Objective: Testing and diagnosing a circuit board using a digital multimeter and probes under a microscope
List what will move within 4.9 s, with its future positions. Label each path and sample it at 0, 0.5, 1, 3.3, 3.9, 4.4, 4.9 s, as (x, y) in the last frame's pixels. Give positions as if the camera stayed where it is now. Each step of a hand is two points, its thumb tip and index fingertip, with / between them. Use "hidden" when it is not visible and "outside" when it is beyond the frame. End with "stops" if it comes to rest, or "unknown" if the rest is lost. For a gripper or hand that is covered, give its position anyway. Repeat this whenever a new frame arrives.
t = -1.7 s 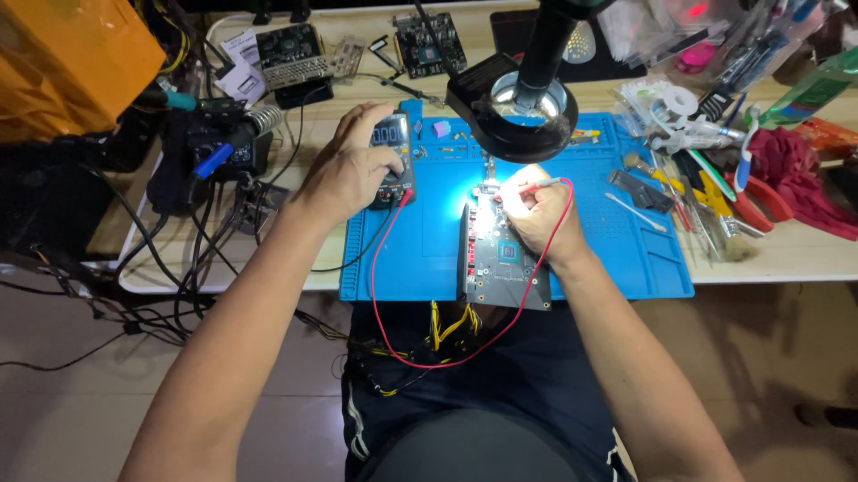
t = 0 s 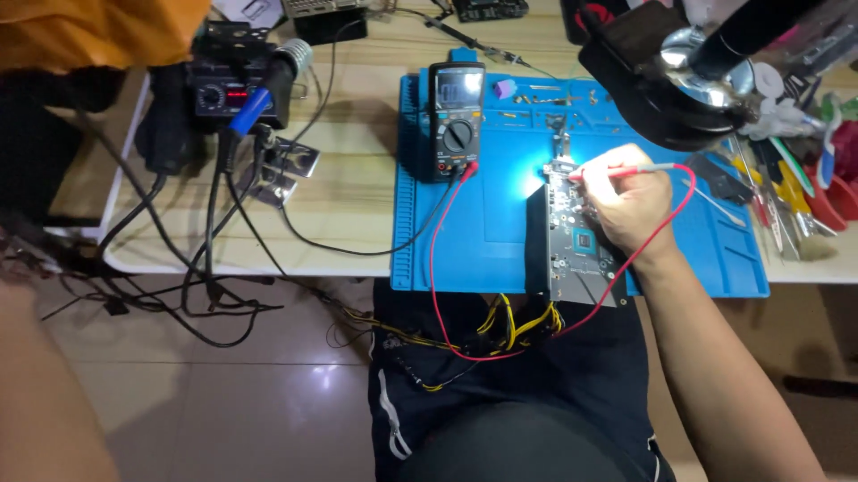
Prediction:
right hand: (585, 163)/(583, 170) (580, 165)/(578, 170) (583, 165)/(583, 173) (581, 177)/(586, 188) (581, 184)/(587, 195) (572, 186)/(579, 193) (574, 184)/(581, 190)

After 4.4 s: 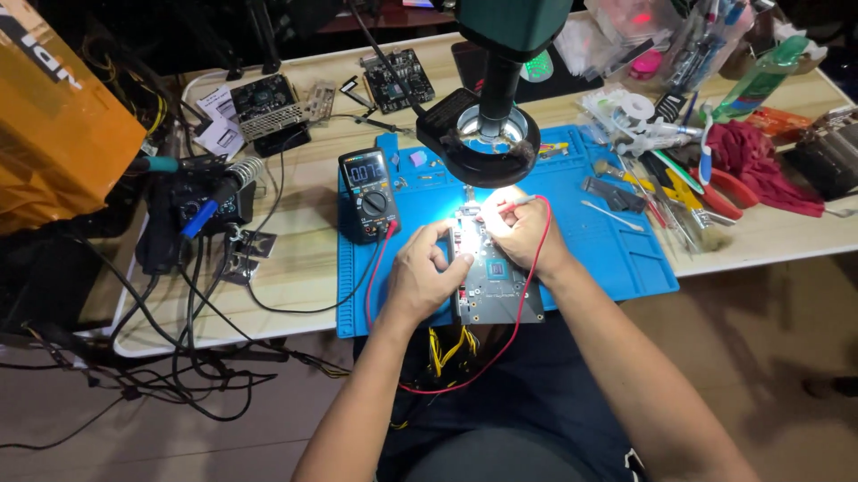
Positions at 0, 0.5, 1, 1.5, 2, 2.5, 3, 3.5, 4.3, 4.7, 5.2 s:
red multimeter probe: (511, 206) (516, 206) (515, 205) (516, 204) (517, 204) (518, 205) (518, 205) (515, 203) (515, 204) (510, 211) (492, 224)
right hand: (484, 222)/(494, 226) (488, 220)/(495, 223) (492, 218)/(500, 223) (488, 217)/(497, 222) (486, 213)/(493, 220) (490, 215)/(498, 220) (491, 214)/(497, 220) (491, 216)/(498, 220) (482, 210)/(490, 218) (481, 207)/(486, 208) (470, 220)/(468, 218)

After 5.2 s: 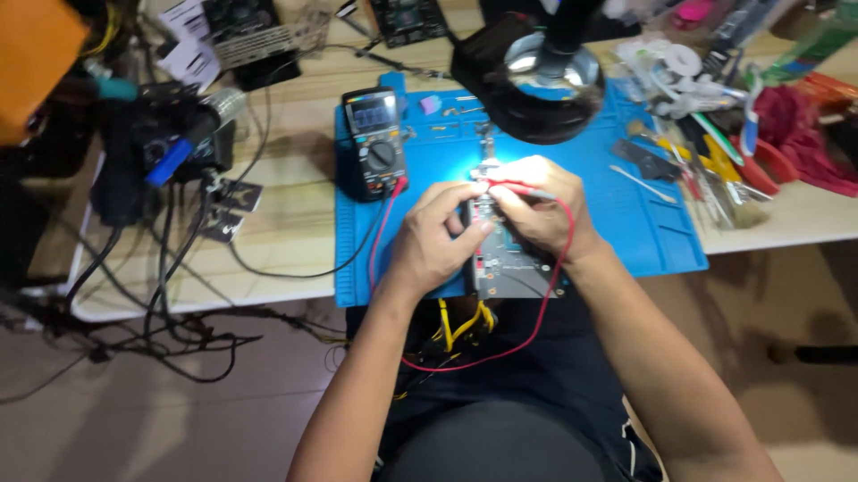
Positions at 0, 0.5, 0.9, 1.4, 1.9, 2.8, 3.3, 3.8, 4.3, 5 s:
red multimeter probe: (520, 190) (540, 186) (539, 182) (538, 177) (545, 181) (538, 183) (540, 185) (538, 182) (538, 179) (542, 176)
right hand: (494, 184)/(493, 182) (517, 177)/(519, 181) (521, 178)/(523, 187) (511, 177)/(519, 181) (516, 178)/(524, 185) (521, 183)/(530, 190) (522, 181)/(529, 192) (511, 178)/(523, 187) (509, 178)/(512, 182) (516, 171)/(522, 177)

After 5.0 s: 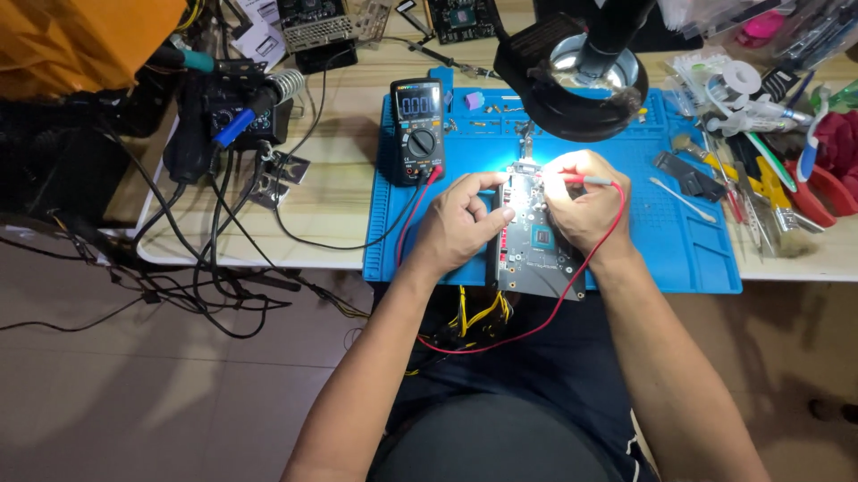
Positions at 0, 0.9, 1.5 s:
red multimeter probe: (578, 178) (604, 164) (592, 189)
left hand: (505, 215)/(501, 182) (494, 143)/(505, 127) (454, 50)/(468, 58)
right hand: (552, 171)/(557, 177) (587, 154)/(575, 150) (571, 169)/(565, 174)

